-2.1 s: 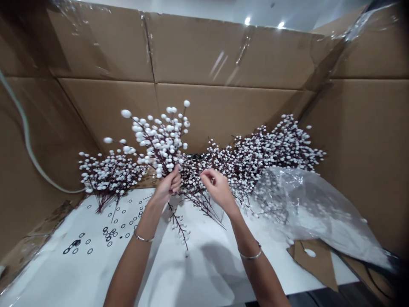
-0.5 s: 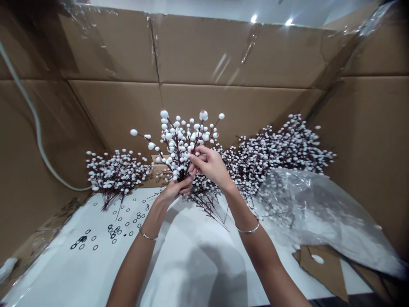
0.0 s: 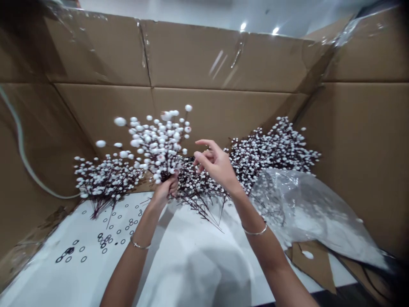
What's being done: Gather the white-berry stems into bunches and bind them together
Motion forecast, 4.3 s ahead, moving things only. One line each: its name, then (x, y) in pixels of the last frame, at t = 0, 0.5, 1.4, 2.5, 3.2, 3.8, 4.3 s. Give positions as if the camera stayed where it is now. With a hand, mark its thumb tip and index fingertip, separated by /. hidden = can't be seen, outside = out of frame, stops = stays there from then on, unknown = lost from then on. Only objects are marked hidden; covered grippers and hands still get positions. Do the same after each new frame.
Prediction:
bunch of white-berry stems: (158, 147) (116, 139) (115, 135) (154, 144) (113, 140) (105, 139) (109, 141)
white-berry stem: hidden hidden hidden (184, 132) (205, 147) (234, 153) hidden
left hand: (180, 174)/(174, 181) (154, 166)/(149, 176) (149, 167)/(145, 174) (171, 173)/(173, 177) (152, 165)/(148, 174) (148, 166)/(141, 175) (152, 168)/(145, 175)

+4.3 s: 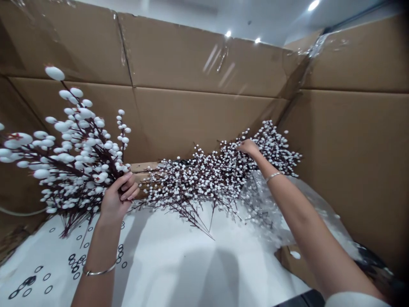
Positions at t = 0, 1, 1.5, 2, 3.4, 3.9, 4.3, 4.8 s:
bunch of white-berry stems: (77, 147) (76, 146) (79, 146) (82, 146) (84, 144) (82, 145) (81, 145) (86, 145)
white-berry stem: hidden hidden hidden hidden hidden (283, 126) (232, 128) (206, 132)
right hand: (236, 147)/(240, 150) (237, 158)/(241, 156) (246, 161)/(248, 160) (268, 147)/(269, 149) unknown

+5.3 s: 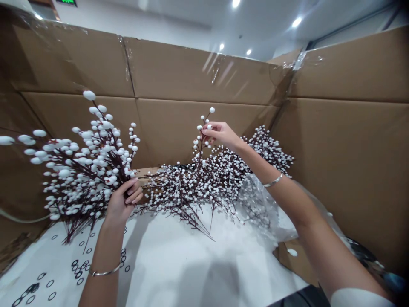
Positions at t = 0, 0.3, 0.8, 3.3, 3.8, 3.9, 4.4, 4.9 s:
bunch of white-berry stems: (94, 153) (97, 153) (143, 155) (95, 148) (103, 151) (105, 151) (101, 151) (94, 152)
white-berry stem: (202, 140) (200, 140) (171, 151) hidden hidden hidden hidden hidden
white-berry stem: hidden hidden hidden (268, 137) (278, 131) (280, 130) (252, 116) (202, 131)
left hand: (138, 180)/(129, 189) (140, 180)/(131, 190) (164, 181)/(163, 189) (144, 179)/(133, 188) (146, 183)/(137, 190) (147, 183)/(137, 191) (144, 182)/(138, 190) (140, 180)/(133, 189)
right hand: (202, 131)/(203, 134) (201, 133)/(201, 134) (171, 146)/(172, 147) (267, 137)/(265, 142) unknown

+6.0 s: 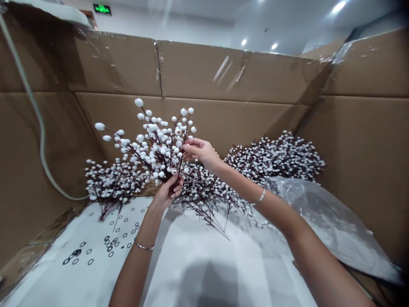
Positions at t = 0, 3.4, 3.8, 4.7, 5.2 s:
bunch of white-berry stems: (158, 147) (145, 143) (133, 143) (149, 148) (157, 148)
white-berry stem: hidden (273, 117) (234, 125) (193, 136) (181, 141)
left hand: (178, 174)/(180, 178) (165, 172)/(159, 182) (168, 172)/(163, 178) (176, 172)/(174, 178) (176, 171)/(179, 178)
right hand: (183, 147)/(185, 147) (283, 100)/(285, 100) (242, 107)/(237, 103) (198, 121)/(196, 116) (184, 124)/(185, 119)

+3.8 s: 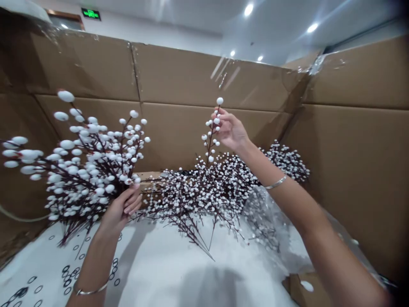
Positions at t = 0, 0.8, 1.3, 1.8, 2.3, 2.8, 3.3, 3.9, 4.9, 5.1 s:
bunch of white-berry stems: (93, 155) (116, 160) (127, 160) (124, 161) (120, 161) (75, 157) (79, 157) (83, 157) (78, 157) (77, 157)
white-berry stem: (212, 134) (165, 147) (148, 153) (159, 156) (152, 154) hidden hidden hidden hidden hidden
left hand: (139, 187)/(133, 195) (148, 187)/(148, 193) (150, 185)/(153, 194) (148, 184)/(152, 195) (153, 191)/(145, 207) (127, 182)/(119, 195) unknown
right hand: (219, 115)/(216, 111) (170, 130)/(169, 124) (149, 134)/(154, 129) (161, 137)/(164, 131) (153, 137)/(156, 132) (260, 137)/(262, 137) (257, 145)/(259, 145) (234, 137)/(237, 139) (228, 135)/(234, 137) (229, 134)/(233, 136)

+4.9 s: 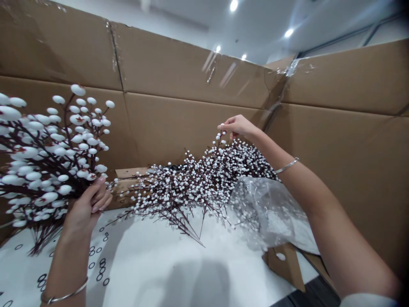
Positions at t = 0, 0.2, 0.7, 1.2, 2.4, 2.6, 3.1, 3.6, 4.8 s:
bunch of white-berry stems: (51, 150) (50, 150) (49, 150) (54, 150) (114, 156) (112, 155) (111, 154) (109, 154) (44, 152)
white-berry stem: (217, 147) (217, 146) (216, 146) (214, 143) (156, 135) (155, 133) (152, 140) hidden hidden
left hand: (106, 178)/(97, 196) (106, 178)/(95, 197) (106, 178)/(95, 197) (110, 179)/(100, 195) (148, 183)/(154, 184) (146, 182)/(150, 184) (145, 184)/(142, 203) (148, 185)/(152, 192) (95, 183)/(89, 198)
right hand: (217, 128)/(222, 131) (217, 127)/(221, 130) (220, 128)/(217, 128) (224, 125)/(217, 123) (171, 97)/(166, 102) (174, 100)/(169, 104) (169, 112)/(163, 113) (156, 132)/(170, 108) unknown

